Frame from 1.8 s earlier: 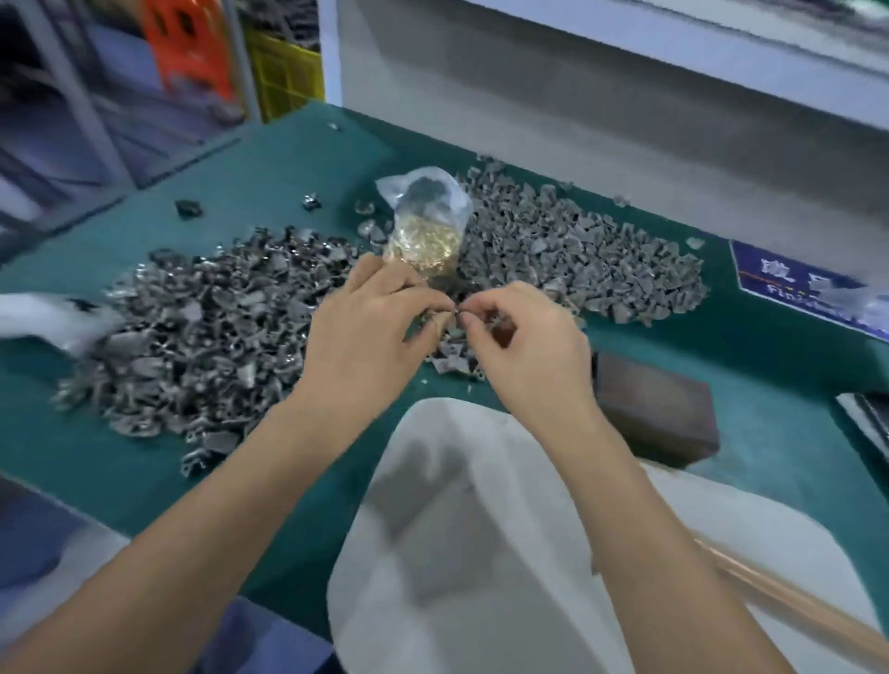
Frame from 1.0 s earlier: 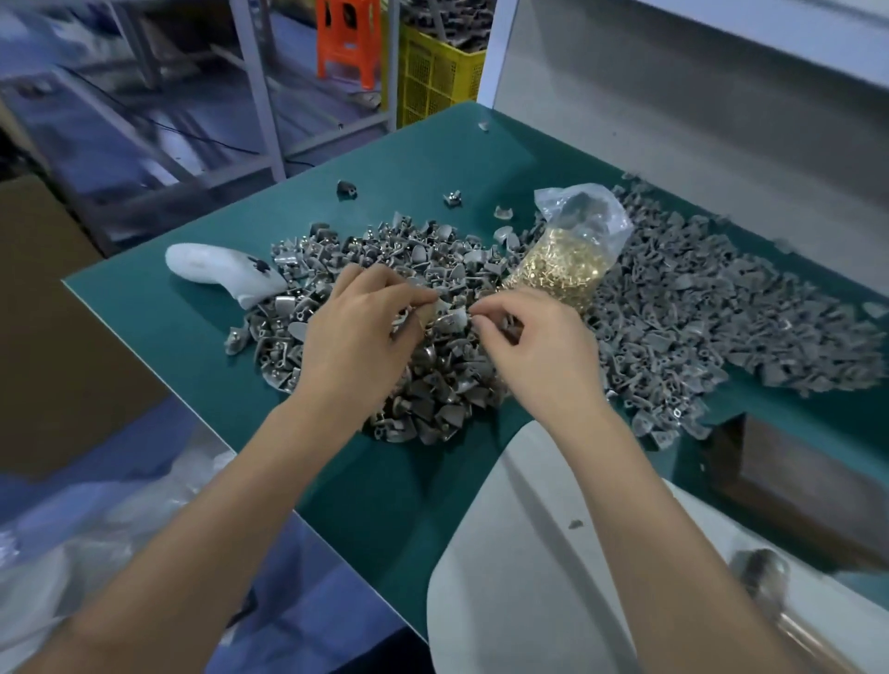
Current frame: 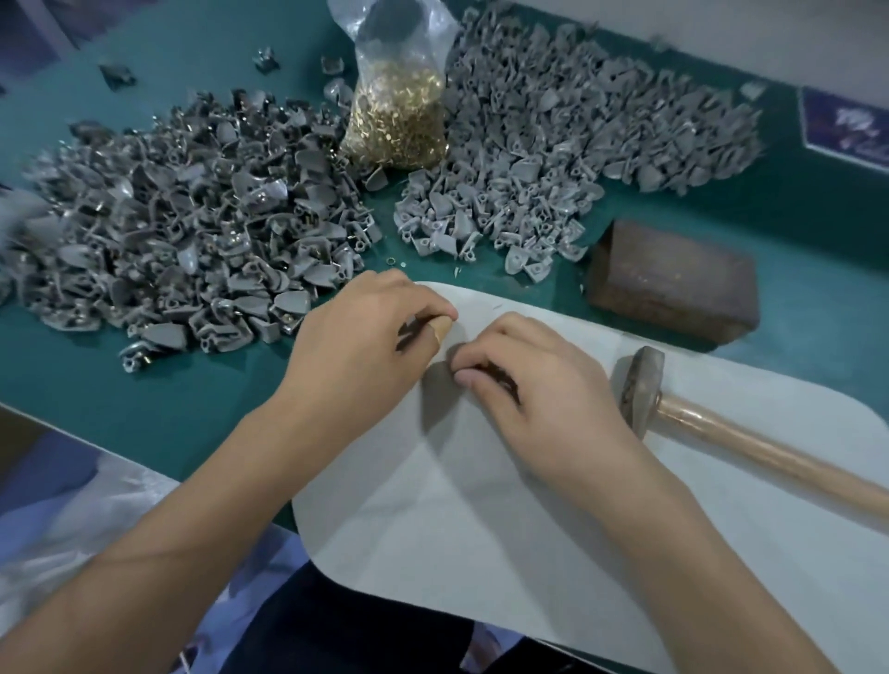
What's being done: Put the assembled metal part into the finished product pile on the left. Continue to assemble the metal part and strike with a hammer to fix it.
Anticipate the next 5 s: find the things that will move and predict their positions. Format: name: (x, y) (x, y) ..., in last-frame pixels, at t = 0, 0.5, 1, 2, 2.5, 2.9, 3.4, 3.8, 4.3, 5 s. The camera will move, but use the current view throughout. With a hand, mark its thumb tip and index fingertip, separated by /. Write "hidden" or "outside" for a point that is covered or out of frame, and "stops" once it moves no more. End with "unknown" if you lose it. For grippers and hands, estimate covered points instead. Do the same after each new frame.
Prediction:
small grey clip part: (413, 327) (459, 286) (470, 296) (672, 276) (680, 272) (678, 270) (680, 264) (682, 264) (684, 261) (680, 270)
left hand: (442, 315)/(455, 314) (483, 271)/(496, 271) (495, 288)/(502, 283) (677, 259)/(670, 264) (691, 281)/(684, 252) (664, 273)/(680, 264) (673, 270)/(686, 265) (674, 264)/(687, 259) (677, 264)/(697, 252) (676, 267)/(684, 258)
right hand: (465, 368)/(456, 367) (506, 359)/(495, 351) (497, 371)/(489, 369) (730, 274)/(721, 260) (759, 243)/(768, 237) (694, 277)/(692, 272) (693, 267)/(683, 262) (702, 251)/(678, 262) (699, 255)/(677, 266) (693, 267)/(681, 258)

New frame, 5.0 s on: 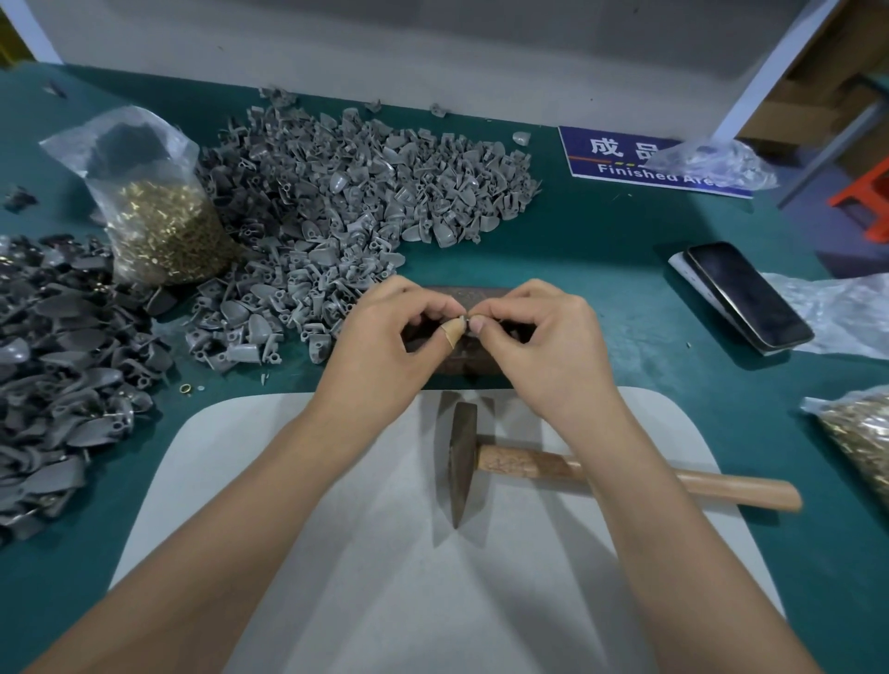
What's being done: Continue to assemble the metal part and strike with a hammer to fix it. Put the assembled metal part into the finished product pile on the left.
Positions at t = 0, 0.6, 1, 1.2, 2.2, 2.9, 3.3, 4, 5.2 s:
hammer with wooden handle: (611, 475) (601, 474) (592, 408) (588, 340) (573, 308) (614, 483) (601, 478) stops
small grey clip part: (467, 325) (474, 328) (477, 328) (476, 331) (477, 330) (476, 329) (411, 352) (174, 331) hidden
left hand: (461, 324)/(465, 314) (460, 327)/(463, 324) (459, 325)/(464, 320) (459, 325)/(462, 324) (462, 321)/(461, 319) (460, 324)/(461, 322) (399, 362)/(407, 351) (156, 347)/(159, 334) (54, 203)/(43, 149)
right hand: (478, 319)/(464, 314) (512, 458)/(506, 434) (580, 422)/(556, 398) (577, 334)/(550, 334) (562, 298)/(528, 288) (507, 462)/(502, 424) (417, 365)/(402, 336) (198, 336)/(167, 328) (125, 139)/(81, 129)

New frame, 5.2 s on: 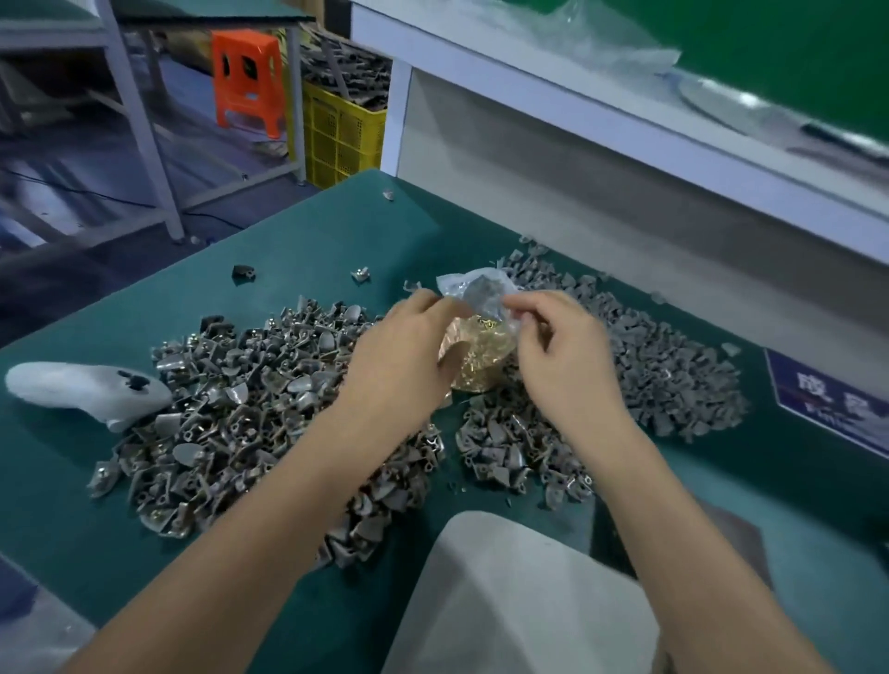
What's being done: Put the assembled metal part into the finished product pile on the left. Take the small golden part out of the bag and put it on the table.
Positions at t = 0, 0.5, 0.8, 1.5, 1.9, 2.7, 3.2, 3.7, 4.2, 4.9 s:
open clear bag of golden rivets: (479, 333) (470, 341) (468, 344) (464, 349) (464, 351) (471, 350) (476, 349) (476, 345) (468, 329) (468, 329)
handful of golden rivets: hidden hidden hidden (472, 326) (473, 326) (477, 315) (484, 308) (495, 309) (496, 313) (503, 301)
left hand: (464, 339)/(471, 303) (453, 342)/(469, 319) (440, 339)/(458, 319) (435, 358)/(457, 321) (436, 353)/(458, 323) (449, 347)/(457, 328) (458, 347)/(458, 329) (464, 345)/(475, 342) (487, 325)/(548, 349) (482, 308)/(540, 317)
right hand: (526, 318)/(500, 300) (466, 337)/(454, 312) (463, 361)/(454, 305) (467, 359)/(452, 319) (461, 359)/(448, 317) (470, 341)/(450, 319) (470, 328)/(454, 317) (480, 322)/(469, 314) (482, 323)/(470, 319) (491, 312)/(479, 306)

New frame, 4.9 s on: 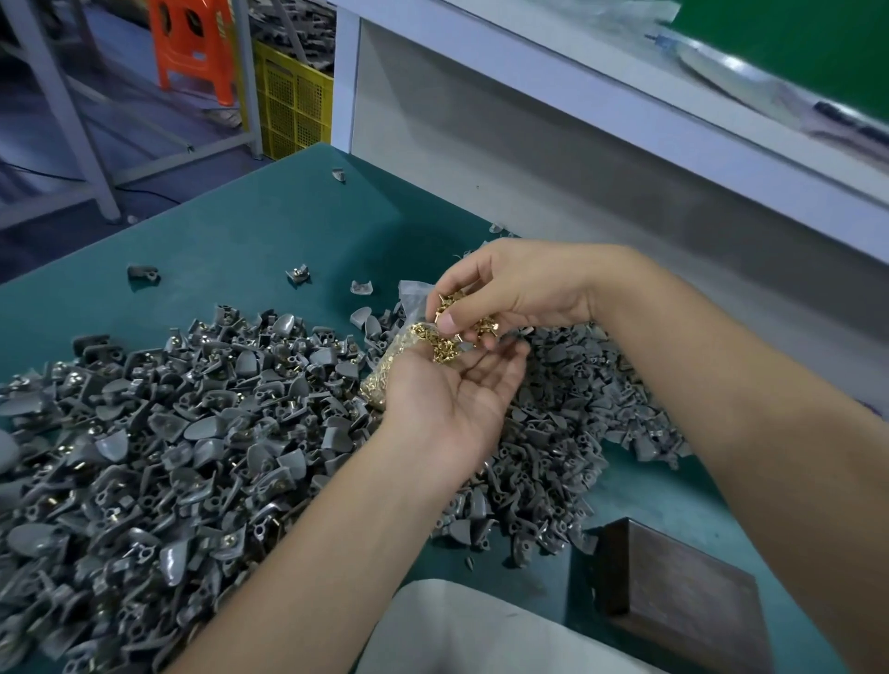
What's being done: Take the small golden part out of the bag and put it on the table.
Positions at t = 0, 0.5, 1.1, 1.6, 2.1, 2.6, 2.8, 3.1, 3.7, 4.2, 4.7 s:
handful of golden rivets: (458, 325) (528, 416) outside outside outside outside outside outside outside outside outside
left hand: (436, 327)/(507, 337) (505, 397)/(556, 371) outside (476, 653)/(523, 649) (482, 652)/(543, 668) (478, 658)/(565, 668) outside outside outside/(542, 631) outside outside
right hand: (446, 333)/(431, 326) (499, 431)/(480, 419) outside outside outside outside outside outside outside outside outside

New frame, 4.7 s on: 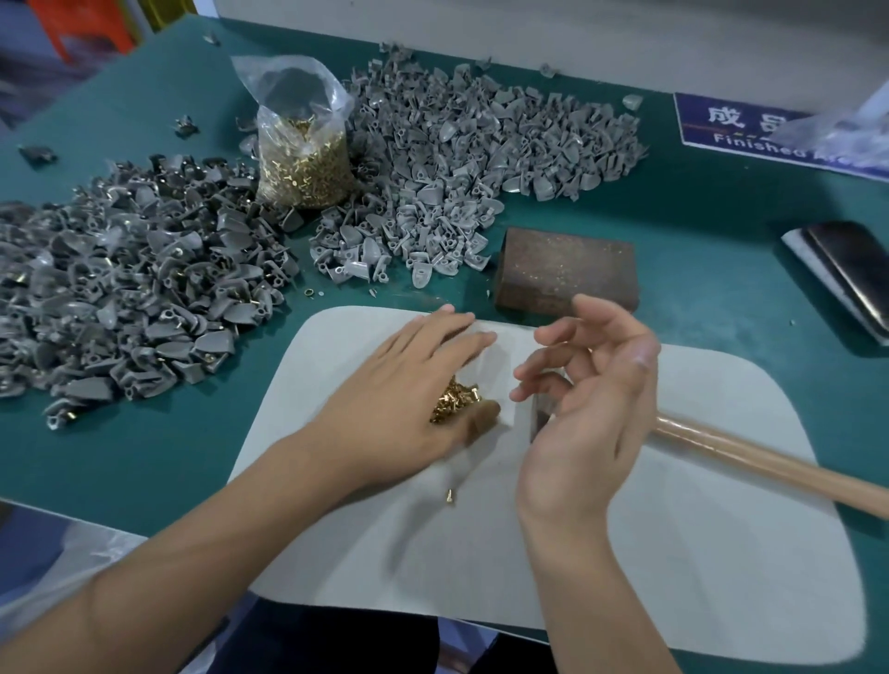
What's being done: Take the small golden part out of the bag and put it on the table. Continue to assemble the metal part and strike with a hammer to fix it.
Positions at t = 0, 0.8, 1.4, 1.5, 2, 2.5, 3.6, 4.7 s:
handful of golden rivets: (447, 400) (420, 384) (407, 385) (405, 385) (394, 386) stops
left hand: (499, 403)/(490, 332) (421, 382)/(424, 381) (458, 375)/(456, 377) (430, 368)/(430, 372) (449, 495)/(457, 494) (410, 422)/(410, 413) (352, 391)/(334, 371) (441, 399)/(443, 369)
right hand: (637, 345)/(577, 308) (611, 334)/(549, 319) (617, 333)/(551, 319) (617, 333)/(549, 321) (603, 332)/(535, 325) (466, 372)/(448, 355) (386, 392)/(373, 373) (449, 353)/(443, 357)

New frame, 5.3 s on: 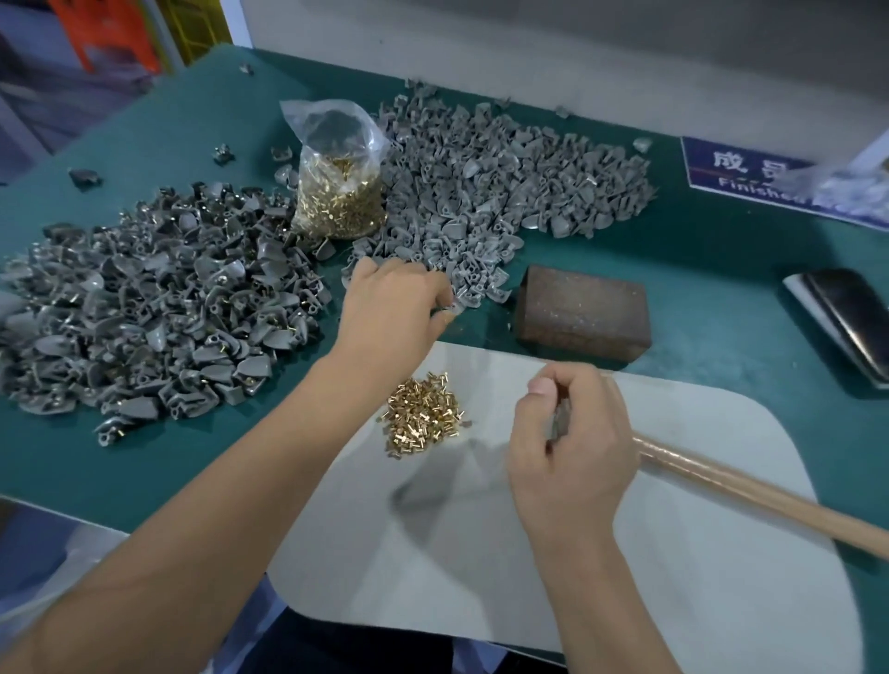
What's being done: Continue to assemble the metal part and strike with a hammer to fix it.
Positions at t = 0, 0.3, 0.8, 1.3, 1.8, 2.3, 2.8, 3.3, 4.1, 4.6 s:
hammer with wooden handle: (722, 481) (722, 481) (722, 481) (722, 481) (722, 481) (722, 481) (722, 481) (722, 481) (699, 474) (751, 424)
small grey clip part: (453, 308) (511, 294) (586, 304) stops
left hand: (454, 306)/(446, 298) (496, 297)/(499, 289) (580, 301)/(584, 292) (591, 294)/(589, 283) (593, 286)/(591, 278) (592, 290)/(588, 280) (594, 284)/(588, 278) (593, 283)/(591, 277) (587, 292)/(583, 286) (583, 291)/(578, 288)
right hand: (549, 387)/(537, 394) (568, 360)/(555, 347) (637, 275)/(633, 273) (597, 300)/(595, 295) (594, 301)/(592, 293) (595, 300)/(588, 296) (597, 305)/(591, 298) (596, 302)/(591, 299) (608, 443)/(615, 429) (679, 381)/(696, 361)

